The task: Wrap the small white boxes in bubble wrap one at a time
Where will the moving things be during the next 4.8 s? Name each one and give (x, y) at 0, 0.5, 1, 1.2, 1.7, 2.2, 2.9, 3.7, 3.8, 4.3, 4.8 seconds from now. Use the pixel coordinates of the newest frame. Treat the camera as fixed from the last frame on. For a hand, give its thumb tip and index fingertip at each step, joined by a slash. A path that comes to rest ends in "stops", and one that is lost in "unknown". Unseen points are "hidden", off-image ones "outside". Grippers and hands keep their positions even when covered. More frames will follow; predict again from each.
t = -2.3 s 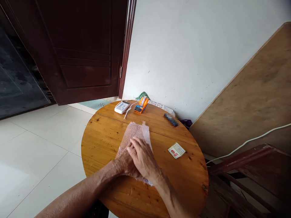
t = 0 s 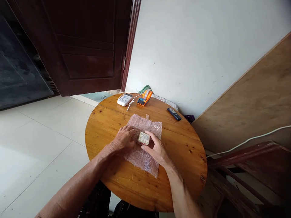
pink bubble wrap sheet: (143, 145) (143, 146) (142, 146) (142, 145) (146, 133) (146, 134) (146, 131) (143, 131) (143, 130) (150, 132) (151, 137)
left hand: (133, 141)/(138, 132) (132, 142)/(139, 133) (124, 161)/(128, 161) (127, 157)/(129, 160) (138, 131)/(140, 129) (143, 135)/(142, 136) (143, 135)/(142, 136) (128, 134)/(125, 131) (129, 134)/(128, 133) (142, 142)/(143, 144) (144, 143)/(145, 140)
right hand: (144, 146)/(144, 132) (144, 144)/(143, 133) (146, 144)/(145, 131) (148, 144)/(145, 131) (151, 139)/(151, 132) (153, 140)/(152, 137) (144, 141)/(142, 140) (141, 142)/(139, 138) (141, 141)/(140, 140) (145, 143)/(143, 137) (158, 143)/(164, 136)

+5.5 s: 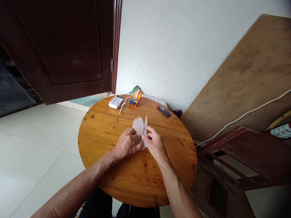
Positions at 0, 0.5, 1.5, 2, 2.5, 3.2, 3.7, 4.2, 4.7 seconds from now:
pink bubble wrap sheet: (140, 131) (139, 131) (140, 134) (140, 131) (140, 130) (136, 147) (143, 136) (139, 135) (140, 136)
left hand: (141, 144)/(141, 141) (141, 138)/(139, 133) (138, 143)/(141, 125) (139, 143)/(145, 139) (139, 143)/(144, 139) (136, 147)/(141, 140) (141, 137)/(137, 136) (138, 138)/(138, 132) (141, 137)/(135, 123)
right hand: (142, 135)/(143, 127) (143, 144)/(141, 127) (146, 134)/(143, 124) (147, 126)/(148, 123) (140, 121)/(143, 122) (143, 153)/(138, 150) (144, 132)/(146, 133) (142, 127)/(141, 131) (140, 126)/(140, 131)

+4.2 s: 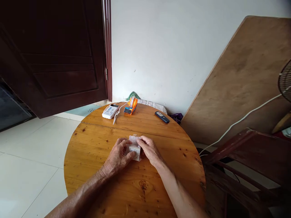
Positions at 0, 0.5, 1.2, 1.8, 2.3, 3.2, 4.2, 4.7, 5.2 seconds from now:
left hand: (132, 153)/(133, 144) (135, 151)/(129, 134) (138, 156)/(132, 134) (135, 150)/(129, 133) (131, 148)/(128, 137) (133, 152)/(132, 143) (132, 151)/(137, 147) (119, 141)/(120, 137) (128, 145)/(127, 142)
right hand: (137, 139)/(137, 143) (134, 139)/(134, 143) (135, 140)/(134, 141) (136, 142)/(134, 143) (135, 142)/(131, 144) (137, 151)/(132, 149) (138, 150)/(132, 150) (148, 139)/(147, 143) (138, 148)/(134, 149)

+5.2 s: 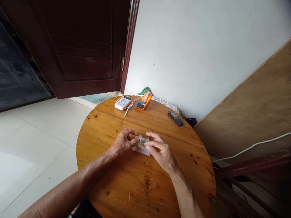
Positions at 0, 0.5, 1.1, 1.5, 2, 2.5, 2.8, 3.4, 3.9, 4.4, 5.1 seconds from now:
left hand: (138, 140)/(137, 136) (138, 138)/(135, 134) (140, 140)/(136, 135) (139, 145)/(139, 136) (141, 146)/(141, 136) (141, 146)/(142, 137) (142, 147)/(142, 137) (141, 146)/(142, 138) (141, 146)/(141, 138) (140, 146)/(141, 137) (142, 146)/(141, 136)
right hand: (148, 144)/(143, 144) (164, 138)/(162, 139) (151, 145)/(147, 137) (147, 143)/(145, 140) (145, 149)/(142, 149) (151, 145)/(150, 144) (148, 145)/(146, 135) (147, 145)/(146, 136) (150, 139)/(147, 139) (147, 141)/(145, 144) (143, 151)/(141, 154)

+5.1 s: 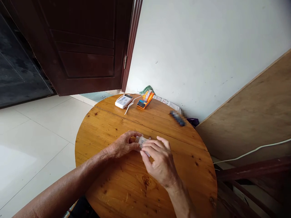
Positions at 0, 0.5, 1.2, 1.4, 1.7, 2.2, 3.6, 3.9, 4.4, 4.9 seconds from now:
small white box with red print: (142, 142) (144, 144) (144, 144) (145, 143) (145, 144) hidden hidden hidden (143, 150) (155, 148)
pink bubble wrap sheet: (142, 143) (143, 145) (143, 144) (144, 144) (144, 143) (144, 147) (147, 139) (146, 141) (141, 155) (140, 150)
left hand: (142, 145)/(141, 135) (139, 141)/(140, 136) (137, 143)/(139, 134) (137, 143)/(139, 135) (135, 141)/(138, 131) (142, 142)/(141, 129) (124, 133)/(127, 122) (141, 147)/(143, 130) (125, 157)/(123, 155) (145, 174)/(144, 140)
right hand: (142, 151)/(140, 154) (148, 148)/(145, 138) (156, 133)/(154, 133) (150, 131)/(151, 135) (144, 128)/(145, 131) (156, 117)/(155, 119) (165, 149)/(167, 139) (155, 147)/(153, 136) (150, 168)/(151, 177) (154, 154)/(156, 146)

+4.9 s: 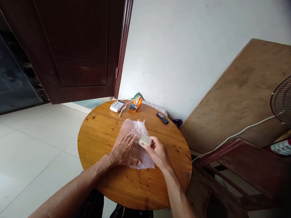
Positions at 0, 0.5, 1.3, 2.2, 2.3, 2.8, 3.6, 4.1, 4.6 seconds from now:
small white box with red print: (145, 141) (167, 146) (168, 145) (166, 146) (166, 147) (141, 137) (142, 139) (138, 140) (137, 140)
left hand: (139, 163)/(137, 136) (140, 170)/(142, 147) (140, 173)/(143, 145) (151, 170)/(149, 148) (151, 170)/(150, 148) (150, 168)/(151, 148) (133, 160)/(134, 137) (133, 159)/(135, 136) (132, 158)/(134, 136)
right hand: (145, 145)/(146, 139) (165, 148)/(164, 144) (146, 144)/(147, 141) (164, 146)/(167, 138) (164, 146)/(166, 141) (139, 136)/(139, 135) (141, 143)/(142, 136) (138, 145)/(138, 138) (137, 145)/(138, 138)

